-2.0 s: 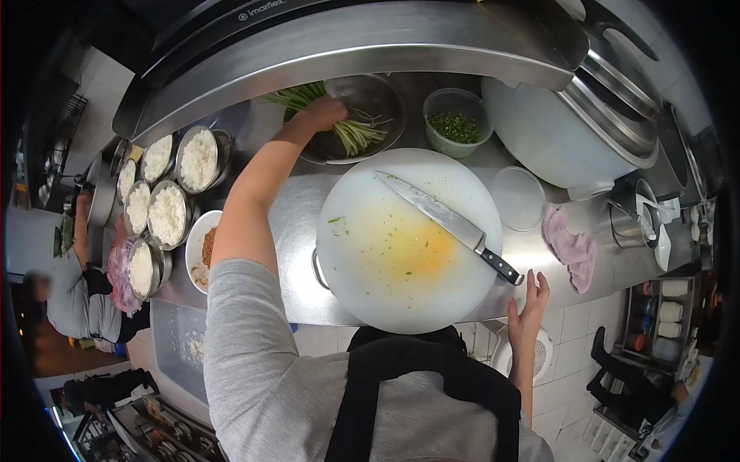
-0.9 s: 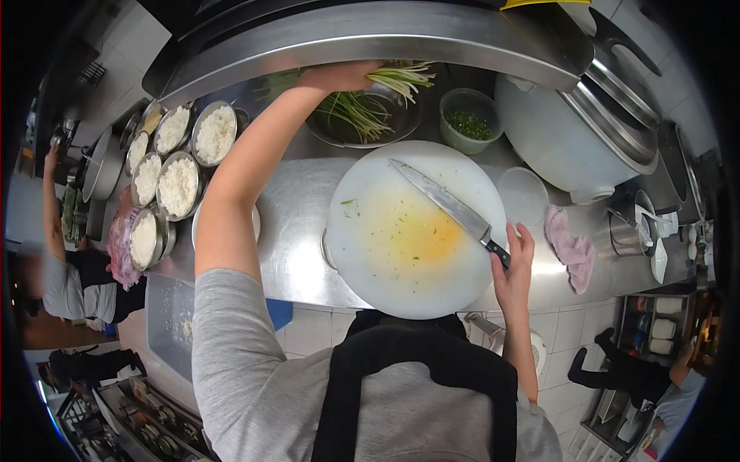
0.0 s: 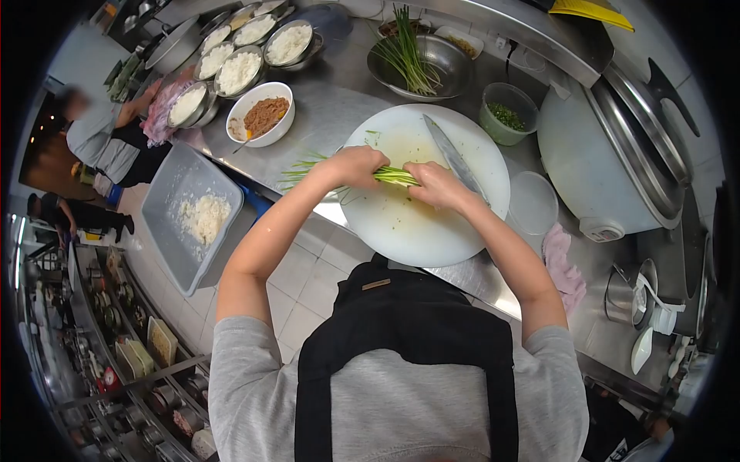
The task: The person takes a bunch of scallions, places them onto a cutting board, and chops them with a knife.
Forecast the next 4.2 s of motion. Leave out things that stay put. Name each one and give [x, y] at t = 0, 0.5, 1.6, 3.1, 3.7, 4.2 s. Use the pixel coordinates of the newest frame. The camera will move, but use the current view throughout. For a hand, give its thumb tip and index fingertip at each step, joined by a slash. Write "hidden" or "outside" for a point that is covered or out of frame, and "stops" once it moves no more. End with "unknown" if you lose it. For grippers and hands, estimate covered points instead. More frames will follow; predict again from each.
left hand: [373, 179]/[378, 171] [360, 181]/[372, 147] [396, 190]/[407, 166] [420, 184]/[425, 161] [418, 179]/[424, 162] [415, 177]/[422, 160]
right hand: [414, 186]/[413, 178] [422, 179]/[421, 174] [411, 186]/[415, 186] [442, 170]/[441, 169] [456, 182]/[460, 182] [460, 177]/[463, 178]

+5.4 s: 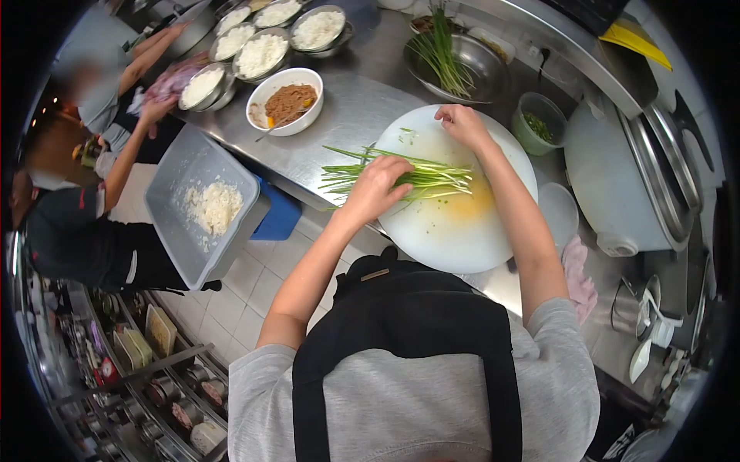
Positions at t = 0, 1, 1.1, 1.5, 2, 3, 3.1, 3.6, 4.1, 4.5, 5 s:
left hand: [408, 185]/[410, 165] [439, 190]/[447, 159] [439, 189]/[445, 152] [386, 131]/[375, 114] [434, 162]/[435, 150] [408, 184]/[420, 154] [405, 181]/[419, 160] [451, 187]/[456, 154] [455, 182]/[458, 158] stops
right hand: [445, 119]/[437, 114] [486, 162]/[485, 160] [511, 154]/[510, 151] [476, 153]/[478, 150] [478, 167]/[473, 154] [451, 183]/[445, 163] [452, 179]/[447, 163] [454, 181]/[450, 161] [470, 181]/[470, 166] [466, 177]/[466, 165] [471, 182]/[470, 167]

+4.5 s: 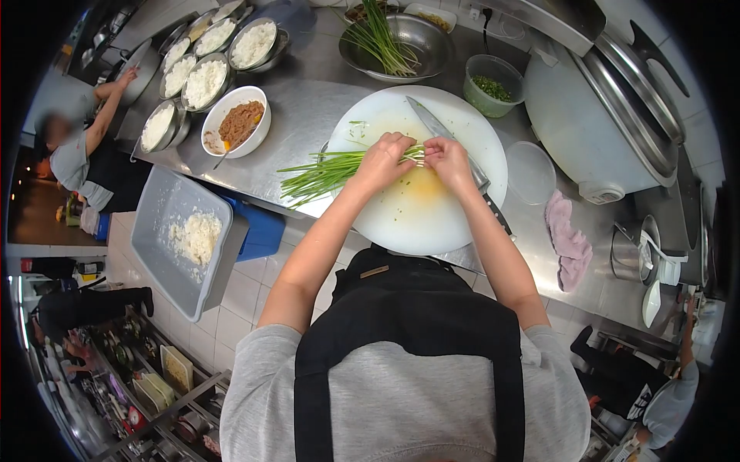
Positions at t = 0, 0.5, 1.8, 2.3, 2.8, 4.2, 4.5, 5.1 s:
chef's knife with black handle: [464, 156] [464, 156] [464, 156] [474, 162] [494, 180] [423, 154] [420, 148] [415, 155]
right hand: [424, 155]/[423, 143] [430, 159]/[426, 144] [424, 163]/[419, 144] [479, 193]/[487, 166] [476, 212]/[479, 181] [429, 242]/[437, 204] [435, 231]/[442, 193] [428, 233]/[435, 196]

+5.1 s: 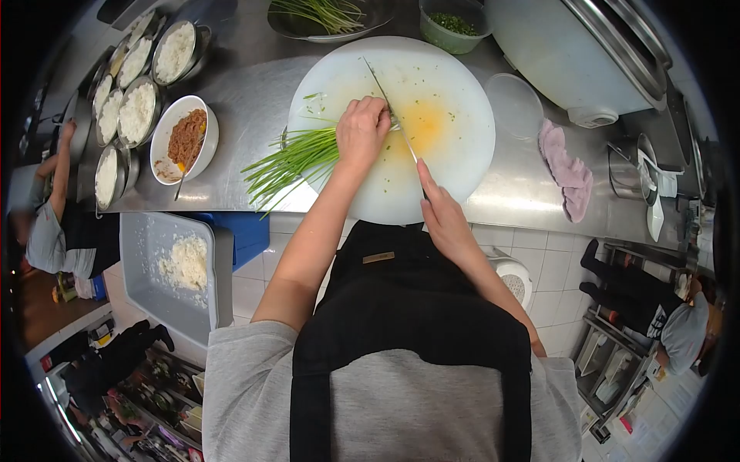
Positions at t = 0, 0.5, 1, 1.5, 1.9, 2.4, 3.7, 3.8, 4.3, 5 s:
chef's knife with black handle: [404, 133] [399, 122] [401, 132] [400, 134] [399, 132] [395, 123] [407, 126] [406, 126] [403, 132] [394, 120]
left hand: [385, 111]/[383, 107] [384, 111]/[382, 108] [382, 111]/[381, 108] [383, 111]/[381, 107] [382, 111]/[379, 108] [381, 112]/[378, 108] [382, 94]/[381, 92] [380, 97]/[378, 96] [383, 110]/[380, 107] [383, 111]/[379, 108]
right hand: [424, 199]/[423, 157] [421, 184]/[421, 141] [425, 199]/[425, 156] [422, 202]/[422, 159] [422, 201]/[421, 159] [415, 179]/[415, 136] [429, 188]/[430, 147] [428, 189]/[428, 147] [428, 199]/[427, 155] [420, 179]/[417, 136]

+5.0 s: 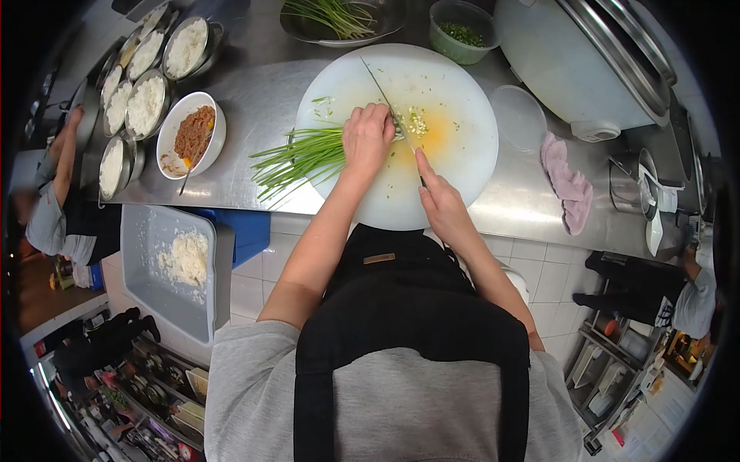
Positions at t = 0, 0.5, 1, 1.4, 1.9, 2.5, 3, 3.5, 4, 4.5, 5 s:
chef's knife with black handle: [400, 127] [405, 137] [402, 138] [399, 136] [392, 127] [412, 134] [400, 137] [392, 139] [387, 128] [394, 134] [389, 142]
left hand: [390, 118]/[386, 115] [387, 119]/[384, 115] [386, 118]/[383, 114] [385, 119]/[382, 114] [384, 118]/[381, 115] [379, 108]/[376, 106] [378, 121]/[374, 118] stops
right hand: [423, 186]/[422, 144] [428, 206]/[428, 163] [424, 206]/[424, 164] [420, 202]/[420, 161] [415, 186]/[414, 144] [430, 188]/[429, 151] [419, 196]/[421, 154] [417, 206]/[415, 164] [414, 188]/[410, 147] [421, 200]/[418, 154] [416, 207]/[414, 165]

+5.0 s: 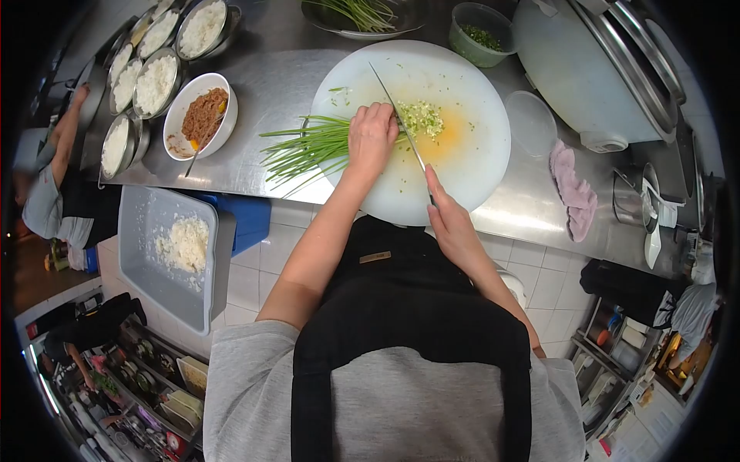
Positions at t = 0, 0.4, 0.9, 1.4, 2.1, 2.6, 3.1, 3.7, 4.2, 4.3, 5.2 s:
bunch of scallions: [334, 139] [333, 139] [333, 139] [353, 134] stops
chef's knife with black handle: [408, 136] [407, 136] [401, 126] [434, 136] [428, 137] [423, 126] [420, 135] [419, 126] [418, 140] [415, 134] [423, 130]
left hand: [392, 118]/[390, 114] [391, 118]/[389, 114] [389, 118]/[389, 114] [413, 108]/[411, 103] [406, 114]/[402, 112] stops
right hand: [430, 203]/[431, 161] [427, 201]/[428, 159] [421, 187]/[422, 147] [448, 196]/[451, 158] [446, 201]/[448, 159] [444, 196]/[444, 151] [439, 202]/[440, 160] [439, 191]/[442, 147] [436, 204]/[441, 160] [429, 198]/[433, 155] [440, 193]/[444, 150]

